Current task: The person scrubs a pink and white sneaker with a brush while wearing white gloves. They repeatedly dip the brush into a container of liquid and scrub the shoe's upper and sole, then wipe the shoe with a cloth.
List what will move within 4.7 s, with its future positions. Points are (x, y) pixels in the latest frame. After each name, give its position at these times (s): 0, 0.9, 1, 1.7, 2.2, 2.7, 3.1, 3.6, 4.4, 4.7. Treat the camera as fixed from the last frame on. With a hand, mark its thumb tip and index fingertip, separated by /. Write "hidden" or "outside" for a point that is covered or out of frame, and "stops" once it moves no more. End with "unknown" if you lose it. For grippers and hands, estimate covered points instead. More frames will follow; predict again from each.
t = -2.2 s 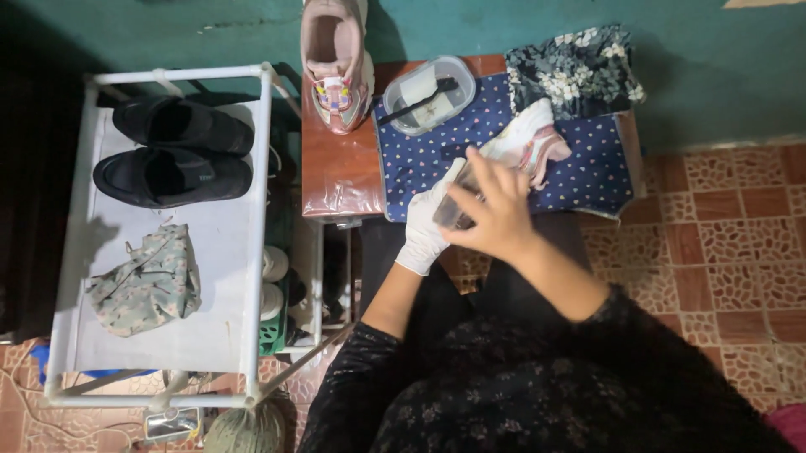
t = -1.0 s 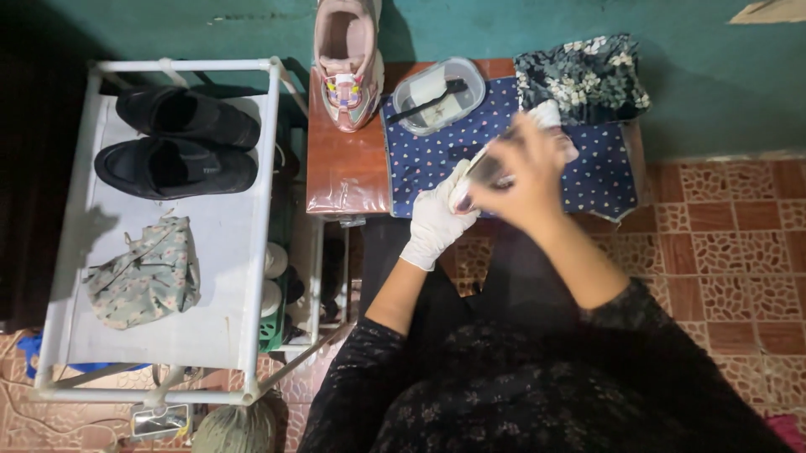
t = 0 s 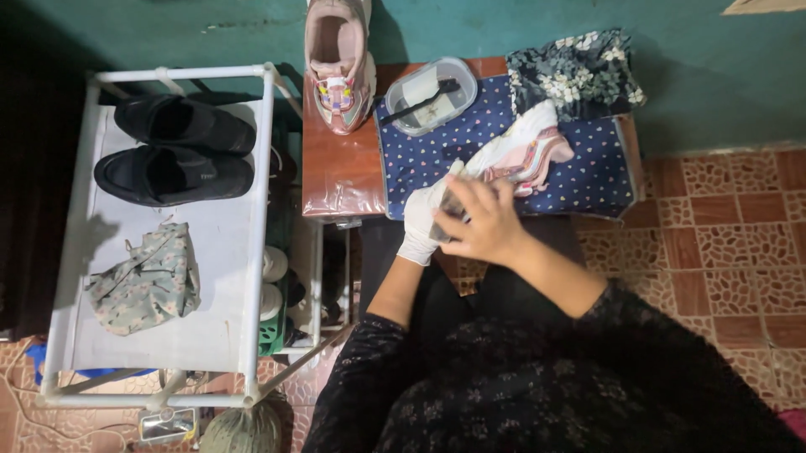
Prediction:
scrubbing brush: (451, 208) (451, 204) (490, 155) (451, 210) (456, 197) (495, 161) (498, 171) (511, 140) (551, 96) (487, 87)
right hand: (433, 238)/(432, 214) (434, 217)/(441, 187) (464, 177)/(486, 139) (431, 245)/(432, 215) (432, 225)/(439, 195) (465, 178)/(491, 142) (465, 188)/(490, 150) (480, 156)/(511, 122) (522, 118)/(558, 83) (459, 120)/(482, 63)

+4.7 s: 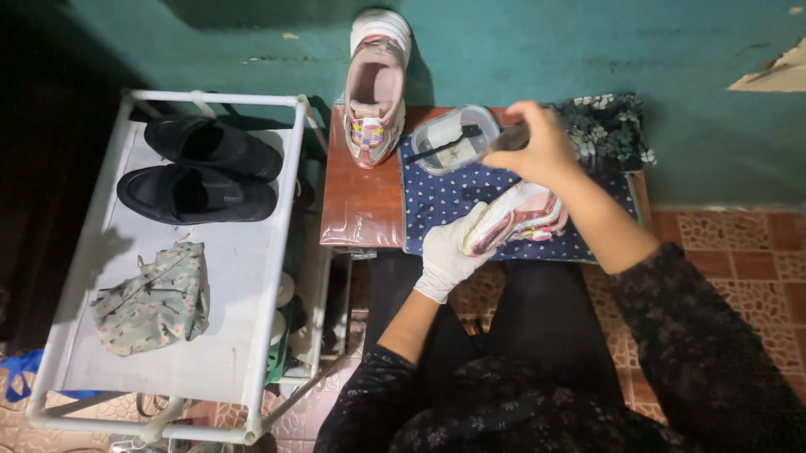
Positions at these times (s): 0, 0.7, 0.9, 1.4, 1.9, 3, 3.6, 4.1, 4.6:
scrubbing brush: (514, 137) (454, 122) (451, 124) (453, 129) (467, 126) (471, 136) (472, 134) (539, 133) (524, 217)
left hand: (491, 254)/(480, 205) (494, 254)/(481, 205) (492, 253)/(477, 203) (492, 250)/(477, 201) (493, 248)/(479, 199) (495, 247)/(481, 199) (496, 246)/(482, 198) (497, 239)/(482, 200) (494, 247)/(484, 209)
right hand: (484, 166)/(510, 115) (428, 140)/(458, 108) (431, 142)/(458, 110) (427, 147)/(453, 116) (449, 151)/(466, 107) (462, 167)/(475, 119) (459, 163)/(476, 117) (526, 163)/(558, 109) (492, 236)/(518, 205)

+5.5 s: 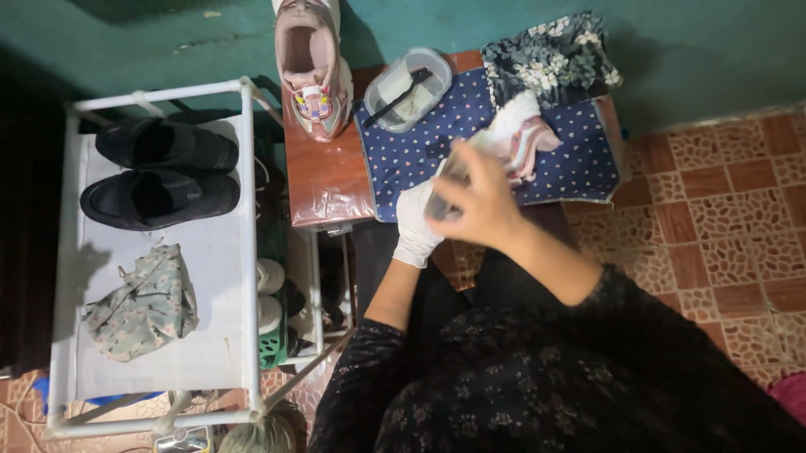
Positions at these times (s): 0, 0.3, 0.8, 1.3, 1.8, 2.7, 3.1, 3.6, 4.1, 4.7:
pink and white sneaker: (501, 143) (503, 141) (503, 141) (505, 141) (498, 139) (485, 154) (488, 153) (494, 151) (487, 150) (485, 153)
scrubbing brush: (450, 186) (465, 161) (442, 197) (456, 186) (479, 162) (503, 169) (498, 173) (558, 95) (539, 121) (548, 102)
left hand: (467, 203)/(448, 169) (469, 208)/(450, 171) (465, 202)/(451, 173) (465, 208)/(449, 172) (465, 205)/(452, 170) (462, 205)/(450, 167) (463, 203)/(451, 170) (460, 201)/(447, 159) (458, 193)/(445, 152) (450, 196)/(436, 165)
right hand: (422, 213)/(429, 182) (434, 179)/(449, 145) (425, 227)/(427, 199) (431, 211)/(437, 184) (449, 179)/(465, 142) (476, 192)/(495, 153) (472, 201)/(487, 160) (526, 105)/(568, 68) (503, 141)/(544, 102) (520, 116)/(559, 74)

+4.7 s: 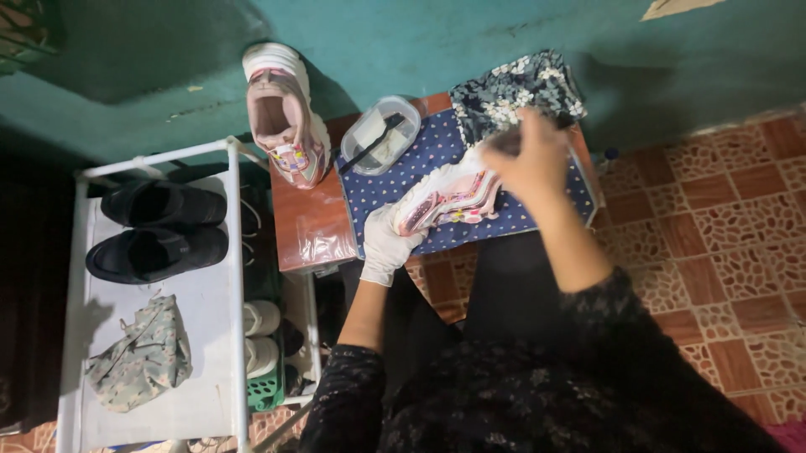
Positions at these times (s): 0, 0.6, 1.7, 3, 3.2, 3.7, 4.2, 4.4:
scrubbing brush: (509, 141) (513, 139) (496, 153) (518, 153) (500, 164) (516, 154) (522, 151) (505, 161)
right hand: (484, 155)/(516, 114) (496, 134)/(515, 129) (482, 165)/(493, 136) (501, 158)/(513, 141) (483, 181)/(494, 148) (492, 161)/(517, 143) (501, 156)/(529, 143) (483, 169)/(512, 149)

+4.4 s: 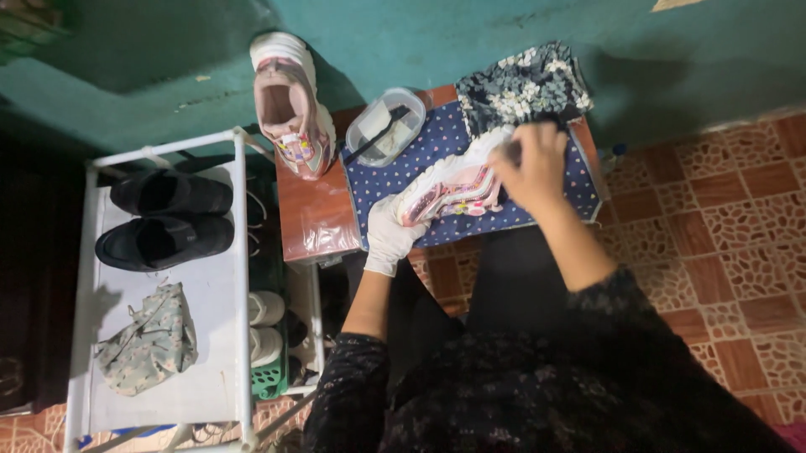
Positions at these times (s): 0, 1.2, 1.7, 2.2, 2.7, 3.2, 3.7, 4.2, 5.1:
scrubbing brush: (510, 152) (510, 135) (504, 149) (510, 128) (516, 123) (495, 124) (508, 127) (514, 122) (521, 139)
right hand: (487, 161)/(517, 141) (490, 142)/(510, 126) (486, 160)/(505, 118) (493, 134)/(508, 105) (498, 120)/(511, 106) (478, 132)/(492, 107) (494, 134)/(506, 115) (503, 113)/(510, 106) (507, 143)/(518, 129)

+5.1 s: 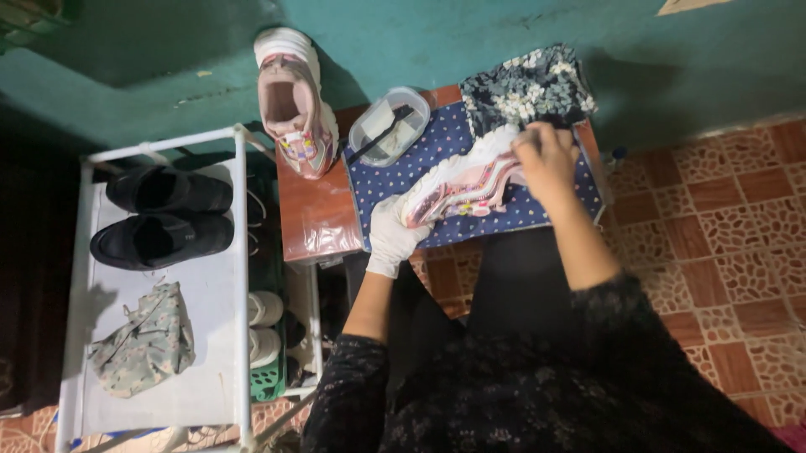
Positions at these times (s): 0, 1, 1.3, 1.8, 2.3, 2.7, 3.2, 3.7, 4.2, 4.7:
scrubbing brush: (530, 140) (502, 157) (501, 157) (548, 122) (509, 151) (555, 180) (552, 174) (480, 147) (486, 137) (474, 170)
right hand: (516, 143)/(527, 129) (488, 166)/(496, 143) (488, 166)/(495, 141) (538, 123)/(544, 103) (500, 156)/(505, 124) (542, 192)/(543, 168) (533, 188)/(541, 158) (471, 148)/(479, 130) (472, 140)/(487, 124) (460, 178)/(473, 158)

